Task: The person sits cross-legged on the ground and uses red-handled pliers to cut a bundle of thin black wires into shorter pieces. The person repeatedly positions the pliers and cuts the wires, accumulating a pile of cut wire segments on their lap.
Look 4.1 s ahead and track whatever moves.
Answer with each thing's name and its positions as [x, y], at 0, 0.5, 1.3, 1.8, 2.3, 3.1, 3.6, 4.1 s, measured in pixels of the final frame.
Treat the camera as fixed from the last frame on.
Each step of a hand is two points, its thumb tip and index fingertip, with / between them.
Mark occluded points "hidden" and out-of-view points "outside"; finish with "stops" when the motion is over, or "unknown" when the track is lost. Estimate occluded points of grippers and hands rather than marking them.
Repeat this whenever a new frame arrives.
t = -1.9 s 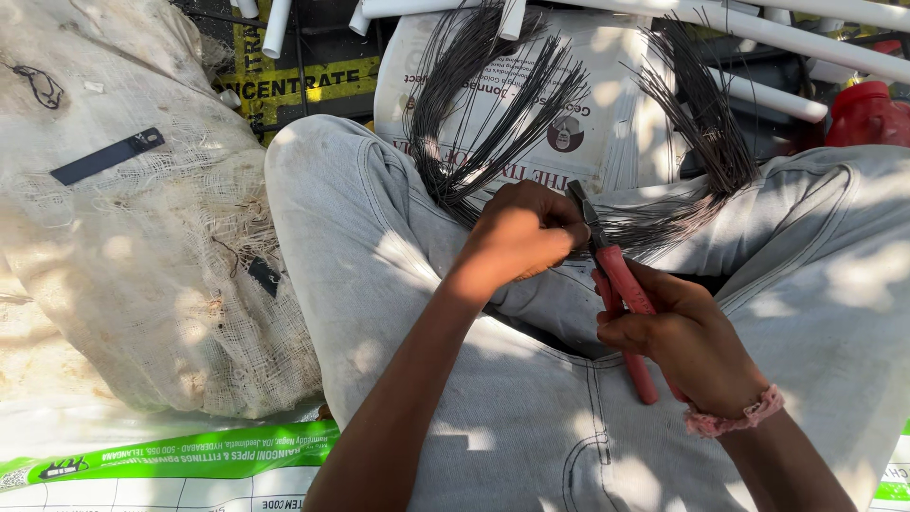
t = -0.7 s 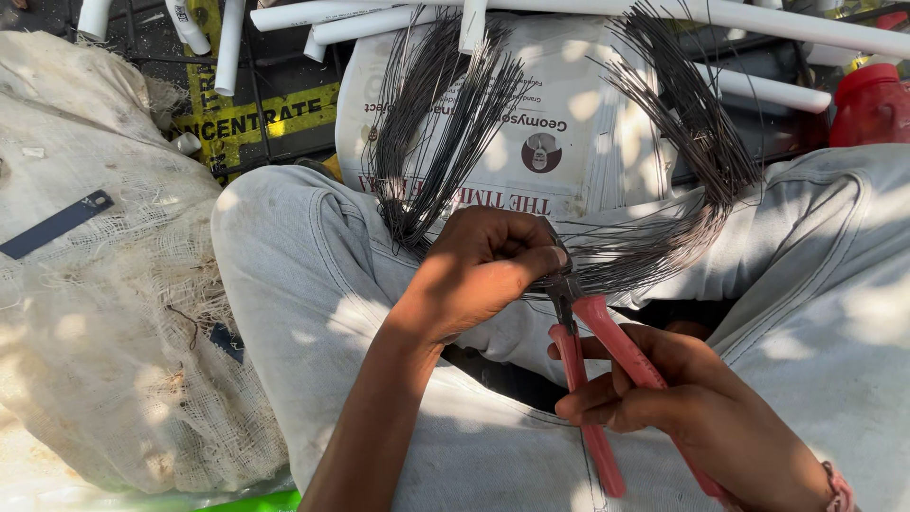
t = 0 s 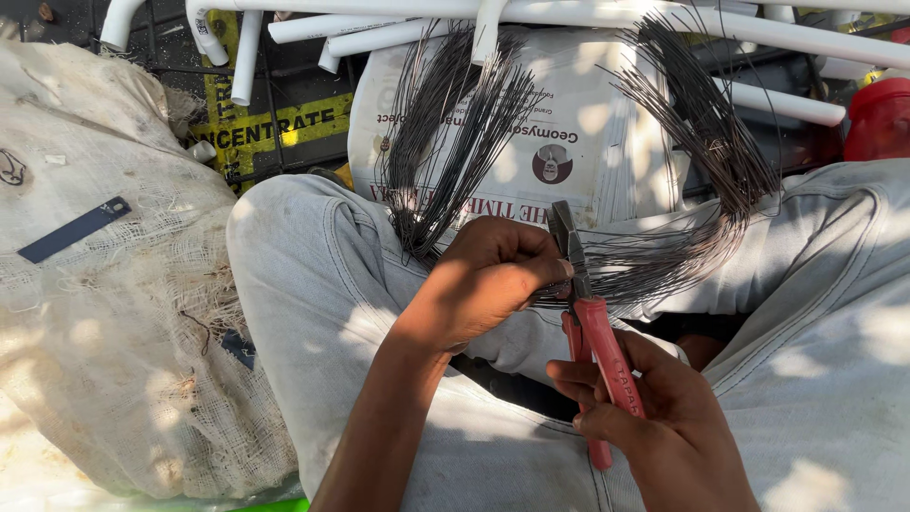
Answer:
red-handled pliers: [589, 316] [591, 312] [585, 309] [579, 304] [584, 299] [582, 294] [590, 293] [576, 295]
bundle of thin black wires: [606, 267] [602, 269] [586, 267] [587, 270] [590, 265] [590, 263] stops
left hand: [566, 269]/[556, 290] [562, 265]/[562, 285] [551, 267]/[545, 282] [545, 264]/[544, 269] [543, 257]/[548, 257] [542, 272]/[542, 262] [551, 279]/[548, 259] [558, 278]/[548, 264]
right hand: [589, 416]/[585, 334] [597, 418]/[595, 331] [611, 414]/[593, 333] [583, 408]/[587, 314] [584, 404]/[590, 314] [574, 392]/[583, 307] [583, 402]/[592, 300] [567, 389]/[582, 292]

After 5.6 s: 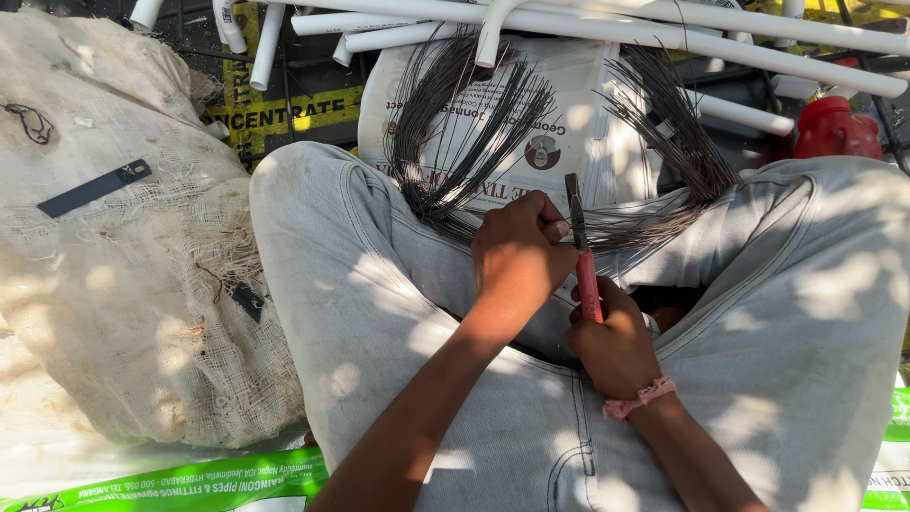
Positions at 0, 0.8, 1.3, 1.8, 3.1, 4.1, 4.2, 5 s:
left hand: [570, 240]/[556, 228] [553, 227]/[555, 223] [552, 236]/[562, 224] [552, 251]/[565, 224] [569, 250]/[557, 225] [555, 231]/[557, 228] [555, 234]/[557, 231] [550, 238]/[561, 233]
right hand: [573, 326]/[573, 295] [578, 337]/[559, 294] [578, 335]/[561, 291] [578, 340]/[564, 285] [546, 340]/[571, 289] [578, 350]/[555, 320] [585, 349]/[556, 300] [574, 353]/[562, 309]

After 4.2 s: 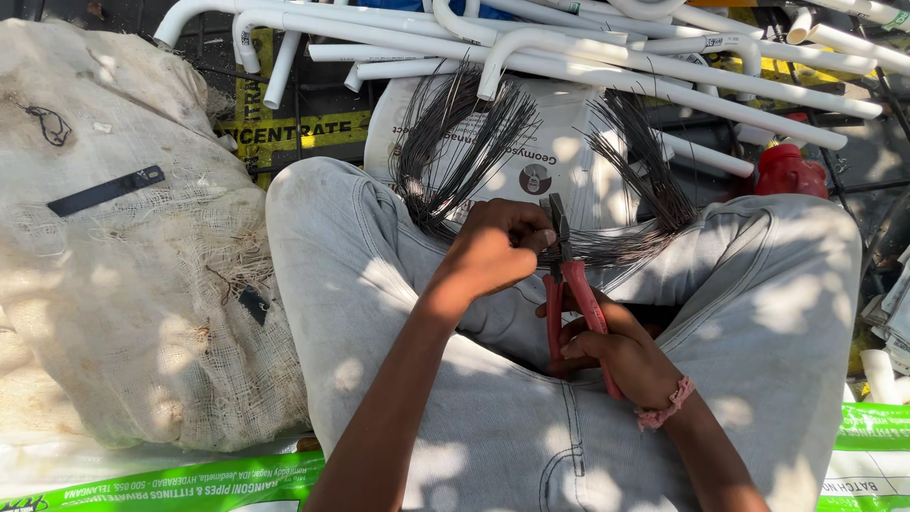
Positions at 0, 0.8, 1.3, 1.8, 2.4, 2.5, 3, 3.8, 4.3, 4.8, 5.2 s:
red-handled pliers: [567, 273] [569, 271] [571, 268] [703, 290] [586, 444] stops
bundle of thin black wires: [586, 249] [587, 247] [592, 245] [574, 253] [568, 253] [557, 252] [538, 245] [542, 248] [535, 248] stops
left hand: [549, 239]/[549, 237] [543, 243]/[553, 239] [542, 219]/[550, 227] [539, 212]/[533, 187] [532, 188]/[508, 194] [531, 190]/[507, 194] [528, 188]/[503, 191] [530, 198]/[505, 195] [530, 192]/[506, 193] [522, 196]/[498, 190] [516, 200]/[499, 191]
right hand: [574, 345]/[546, 302] [564, 349]/[553, 310] [571, 348]/[554, 311] [676, 393]/[675, 300] [621, 325]/[630, 267] [572, 278]/[579, 213] [575, 252]/[570, 229] [588, 239]/[591, 225] [577, 262]/[575, 234] [586, 233]/[597, 218] [577, 251]/[588, 233]

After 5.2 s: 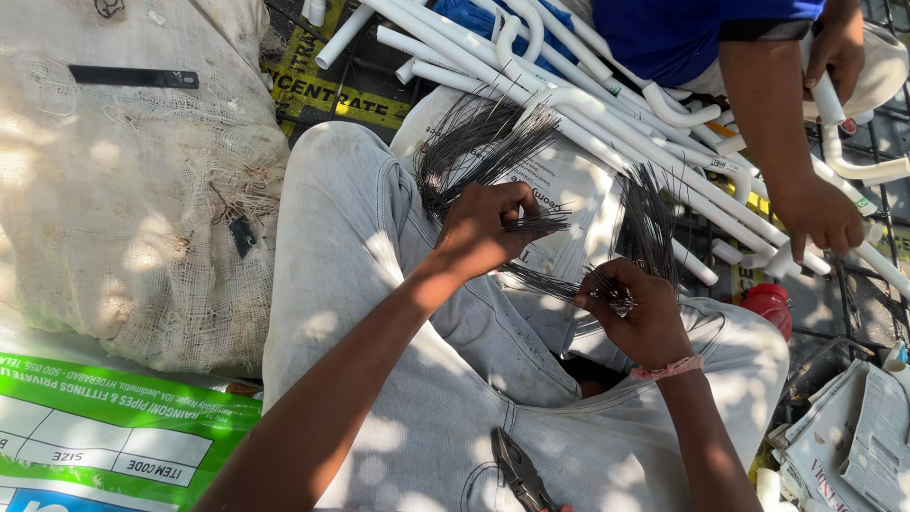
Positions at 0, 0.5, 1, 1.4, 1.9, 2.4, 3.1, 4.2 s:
bundle of thin black wires: [543, 282] [556, 284] [571, 282] [562, 286] [551, 286] [556, 298] [555, 292] [574, 318]
left hand: [545, 235]/[532, 222] [534, 232]/[525, 226] [495, 182]/[484, 110] [506, 170]/[488, 194] [483, 146]/[472, 159] [531, 173]/[490, 195] [515, 182]/[501, 189] [531, 260]/[521, 212]
right hand: [577, 301]/[591, 288] [605, 280]/[623, 272] [644, 254]/[659, 247] [689, 228]/[685, 255] [676, 213]/[691, 220] [662, 285]/[736, 256] [671, 252]/[663, 267] [652, 304]/[712, 292]

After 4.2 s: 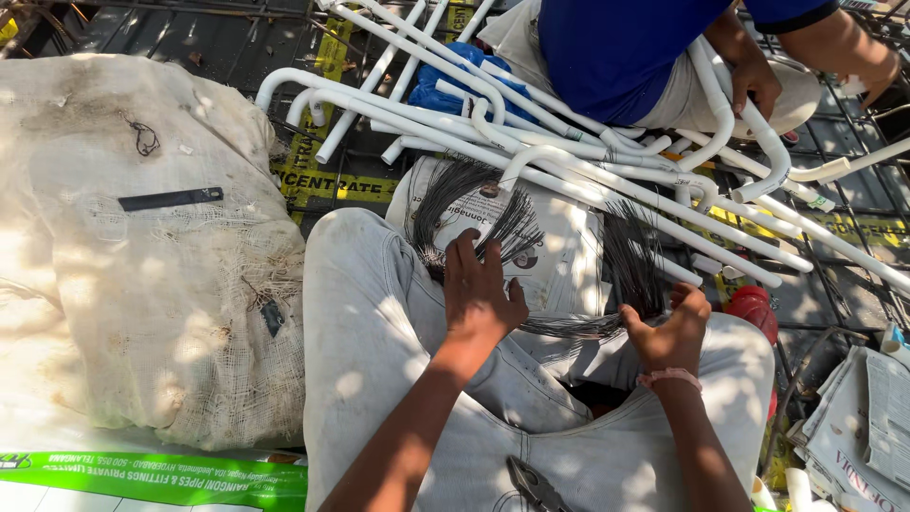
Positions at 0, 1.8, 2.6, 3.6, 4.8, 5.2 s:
red-handled pliers: [537, 488] hidden [559, 338] [547, 335] stops
bundle of thin black wires: [560, 327] [566, 307] [570, 284] [563, 303] [562, 303] [566, 292]
left hand: [512, 283]/[495, 243] [540, 307]/[543, 299] [546, 282]/[546, 282] [537, 301]/[532, 299] [541, 300]/[539, 296] [540, 296]/[539, 286]

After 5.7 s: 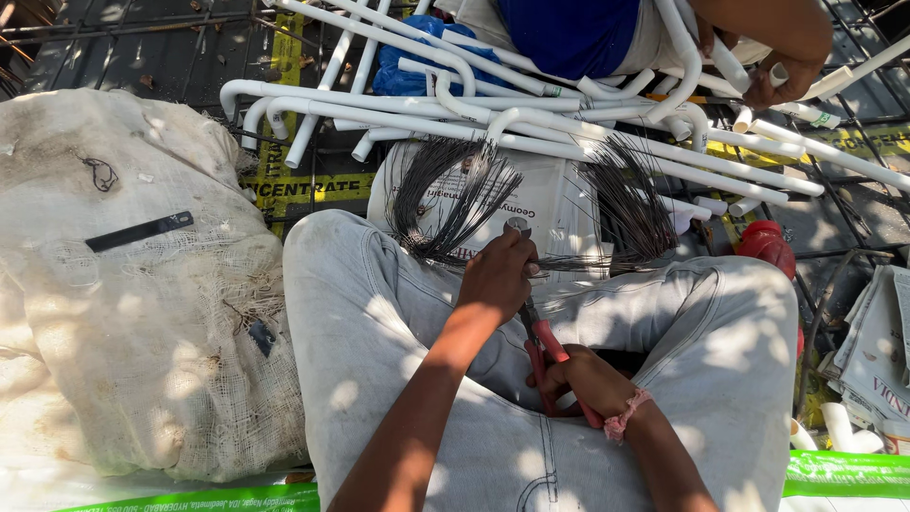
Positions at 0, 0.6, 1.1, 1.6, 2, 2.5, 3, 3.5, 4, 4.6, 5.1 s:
red-handled pliers: [539, 334] [570, 323] [591, 316] [560, 303] [558, 300] [557, 304] [559, 309] [561, 328] [564, 325] [564, 328] [544, 339]
right hand: [547, 380]/[542, 385] [561, 365]/[557, 377] [580, 360]/[582, 362] [555, 340]/[551, 349] [548, 341]/[547, 340] [551, 343]/[549, 346] [551, 348]/[547, 343] [561, 367]/[560, 378] [561, 351]/[562, 381] [559, 374]/[562, 384] [554, 389]/[558, 391]

